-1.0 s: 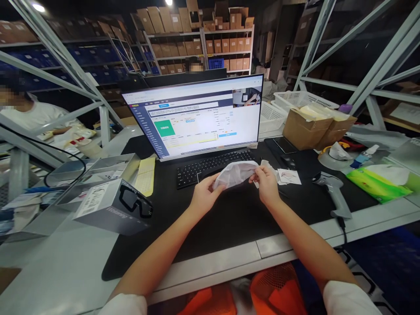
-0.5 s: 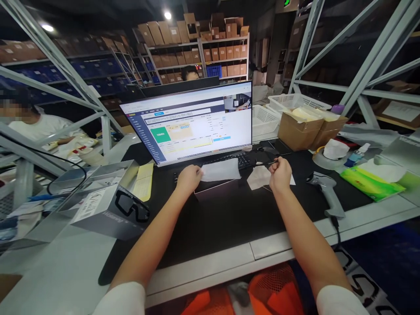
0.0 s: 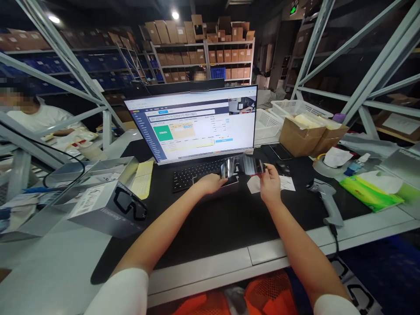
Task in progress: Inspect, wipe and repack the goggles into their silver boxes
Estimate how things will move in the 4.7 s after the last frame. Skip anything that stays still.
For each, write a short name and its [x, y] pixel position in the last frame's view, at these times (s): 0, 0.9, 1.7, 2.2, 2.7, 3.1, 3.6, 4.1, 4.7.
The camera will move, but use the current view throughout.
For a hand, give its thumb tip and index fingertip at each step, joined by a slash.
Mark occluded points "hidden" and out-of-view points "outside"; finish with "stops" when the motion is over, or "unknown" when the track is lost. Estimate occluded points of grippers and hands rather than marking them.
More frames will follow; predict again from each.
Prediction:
dark goggles with mirrored lens: [240, 165] [216, 198] [200, 167] [202, 177] [211, 196] [214, 193] [200, 181] [208, 191] hidden
light grey wiping cloth: [254, 185] [254, 185] [256, 177] [253, 178] [212, 167] [200, 173] [198, 169] [196, 182] [193, 198]
left hand: [226, 175]/[220, 182] [205, 200]/[211, 195] [188, 171]/[185, 162] [182, 181]/[188, 168] [195, 195]/[208, 184] [195, 192]/[207, 182] [186, 182]/[190, 167] [193, 190]/[203, 180] [196, 191]/[201, 174]
right hand: [264, 169]/[260, 167] [232, 196]/[238, 208] [253, 187]/[253, 185] [257, 180]/[257, 183] [227, 152]/[229, 160] [212, 166]/[218, 175] [211, 164]/[214, 175] unknown

